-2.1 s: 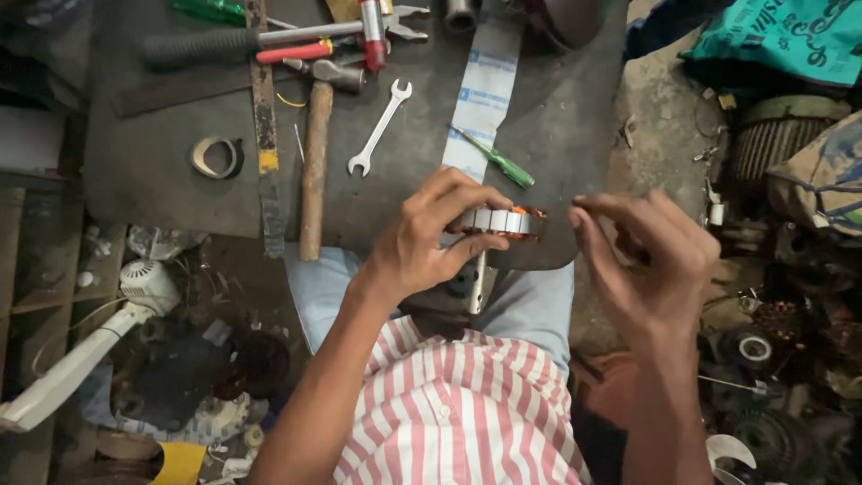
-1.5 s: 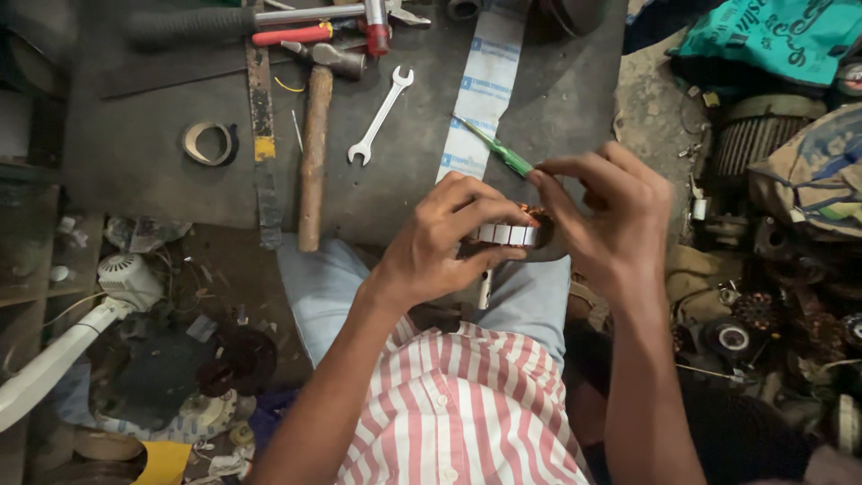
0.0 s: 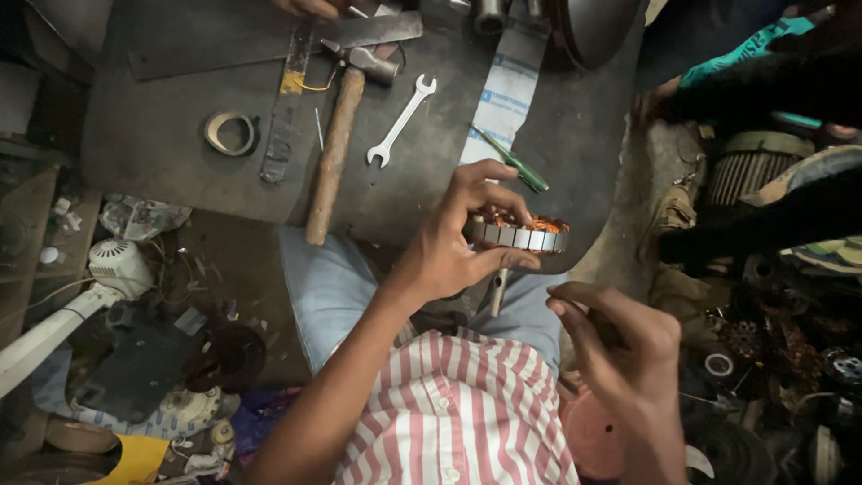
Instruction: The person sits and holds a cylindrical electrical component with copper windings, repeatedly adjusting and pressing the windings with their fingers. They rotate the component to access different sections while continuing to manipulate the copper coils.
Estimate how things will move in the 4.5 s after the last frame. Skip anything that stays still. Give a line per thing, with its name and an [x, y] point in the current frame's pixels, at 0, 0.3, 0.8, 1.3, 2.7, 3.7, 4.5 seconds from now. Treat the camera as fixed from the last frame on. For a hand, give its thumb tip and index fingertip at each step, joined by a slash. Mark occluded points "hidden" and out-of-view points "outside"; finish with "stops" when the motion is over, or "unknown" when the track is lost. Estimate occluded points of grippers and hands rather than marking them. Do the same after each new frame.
fan stator with copper windings: [519, 236] [518, 236] [514, 225] [519, 255] [561, 341] [523, 240] [528, 239]
left hand: [536, 268]/[508, 171] [534, 264]/[510, 182] [526, 252]/[510, 175] [531, 295]/[514, 216] [567, 455]/[570, 449] [529, 265]/[534, 223] [539, 264]/[547, 230]
right hand: [561, 309]/[562, 291] [571, 305]/[571, 289] [543, 302]/[532, 280] [529, 317]/[525, 309] [584, 431]/[584, 401] [532, 337]/[517, 299] [594, 265]/[613, 251]

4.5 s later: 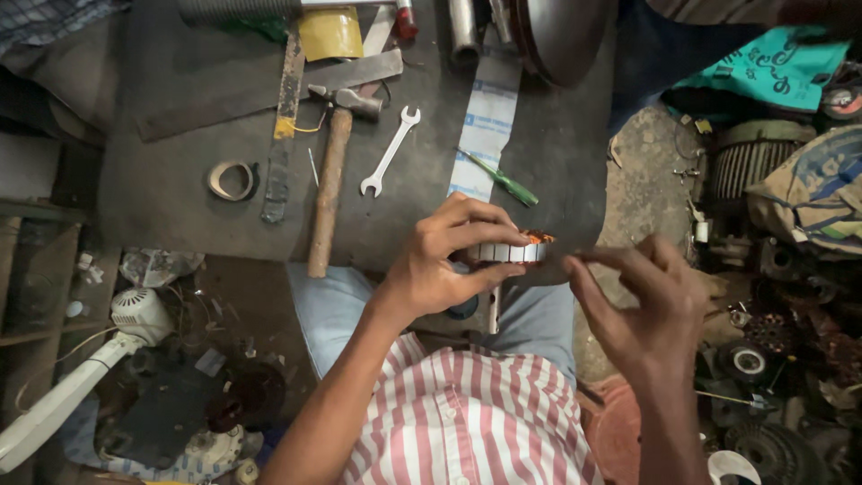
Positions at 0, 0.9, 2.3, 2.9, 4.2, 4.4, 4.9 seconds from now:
left hand: [517, 273]/[519, 241] [515, 278]/[517, 238] [521, 281]/[489, 187] [526, 272]/[507, 189] [529, 281]/[522, 234] [528, 293]/[520, 238] [518, 282]/[470, 176]
right hand: [572, 269]/[589, 254] [551, 246]/[565, 222] [557, 290]/[552, 270] [543, 310]/[527, 274] [555, 240]/[563, 222] [554, 234]/[557, 215] [519, 215]/[536, 205]

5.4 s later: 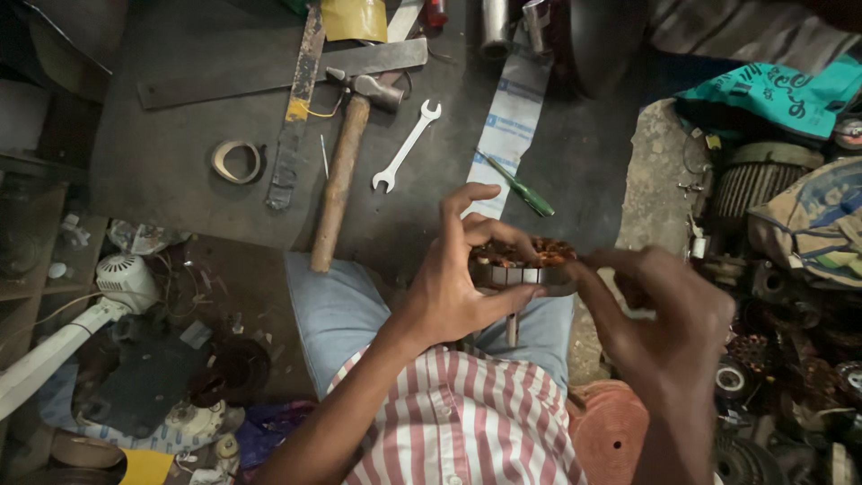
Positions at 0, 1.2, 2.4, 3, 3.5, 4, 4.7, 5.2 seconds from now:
left hand: [534, 293]/[494, 191] [526, 276]/[534, 230] [548, 306]/[510, 190] [544, 289]/[499, 180] [553, 291]/[535, 222] [538, 289]/[544, 254] [540, 287]/[535, 260] [542, 295]/[540, 265]
right hand: [577, 269]/[588, 263] [593, 301]/[582, 277] [551, 232]/[571, 220] [597, 234]/[629, 239] [579, 336]/[563, 301] [575, 341]/[553, 300] [601, 296]/[597, 288] [592, 251]/[589, 233]

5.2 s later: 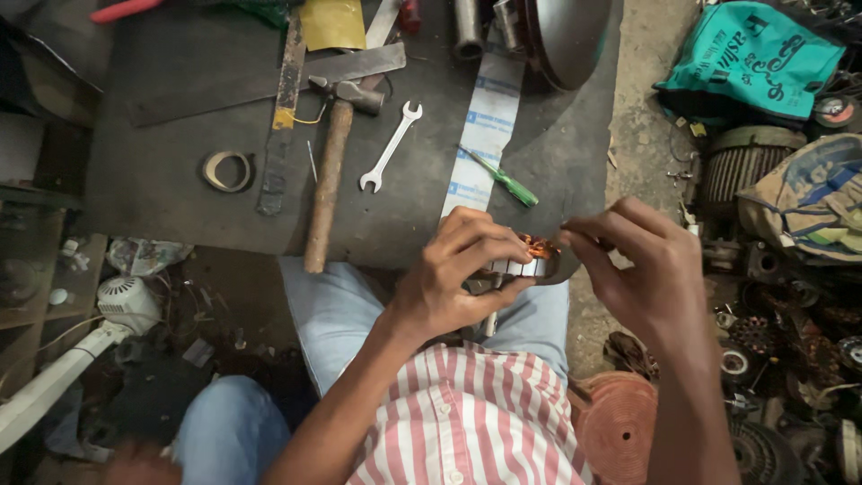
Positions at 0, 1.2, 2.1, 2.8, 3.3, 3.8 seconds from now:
fan stator with copper windings: [509, 260] [495, 259] [517, 253] [555, 233] [541, 232] [524, 244]
left hand: [527, 287]/[520, 257] [518, 286]/[481, 192] [523, 282]/[510, 213] [549, 250]/[550, 225] [539, 252]/[537, 227] [529, 262]/[523, 237]
right hand: [572, 239]/[567, 222] [538, 261]/[543, 244] [544, 318]/[531, 289] [548, 291]/[537, 266] unknown

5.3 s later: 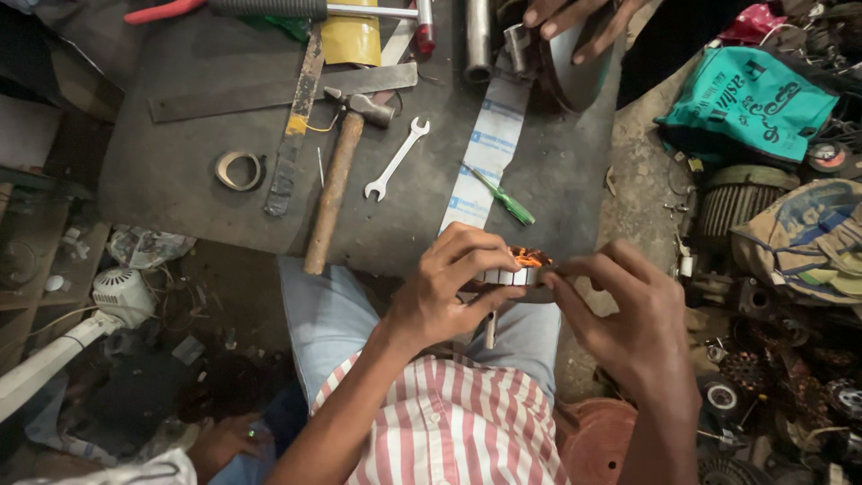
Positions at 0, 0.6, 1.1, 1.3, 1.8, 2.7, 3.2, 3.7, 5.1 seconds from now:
fan stator with copper windings: [506, 272] [505, 273] [506, 278] [504, 273] [507, 275] [515, 277] [501, 275] [511, 294] [502, 276]
left hand: [520, 294]/[511, 264] [524, 298]/[500, 227] [527, 305]/[489, 186] [523, 299]/[483, 192] [522, 307]/[496, 207] [523, 294]/[536, 261] [516, 300]/[516, 227] [524, 335]/[509, 215] [503, 303]/[502, 236]
right hand: [554, 283]/[564, 267] [539, 246]/[545, 232] [532, 237]/[538, 222] [547, 256]/[554, 241] [530, 323]/[530, 305] [565, 277]/[577, 272] [544, 262]/[554, 250] [534, 231]/[555, 227] [551, 349]/[531, 320]

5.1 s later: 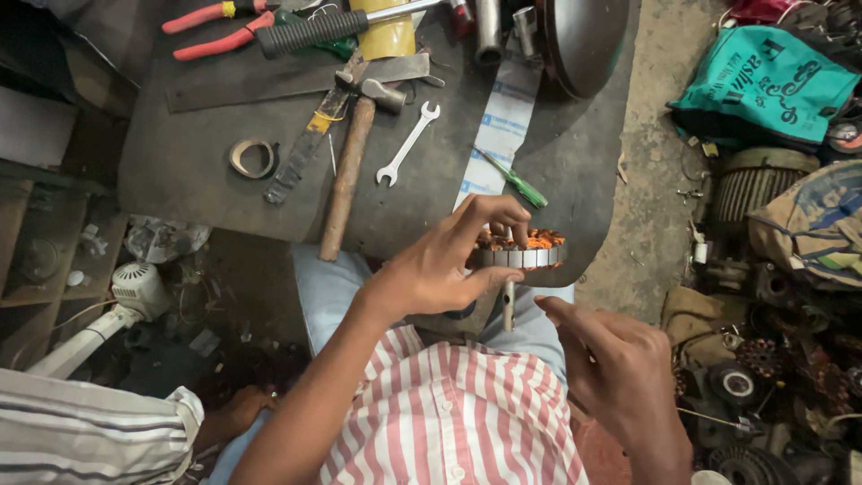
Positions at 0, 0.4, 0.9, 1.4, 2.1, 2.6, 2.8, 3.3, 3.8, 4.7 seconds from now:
left hand: [519, 280]/[518, 212] [526, 273]/[527, 214] [528, 272]/[531, 230] [533, 272]/[530, 227] [532, 279]/[535, 236] [539, 294]/[537, 226] [536, 286]/[513, 188] [537, 280]/[504, 170] [536, 276]/[521, 210] [542, 274]/[539, 208]
right hand: [566, 328]/[547, 298] [556, 324]/[533, 289] [556, 323]/[540, 293] [541, 302]/[540, 288] [570, 252]/[577, 235] [568, 247]/[568, 226] [561, 235]/[565, 215] [543, 228]/[552, 210] [568, 270]/[565, 252] [562, 291]/[563, 266]

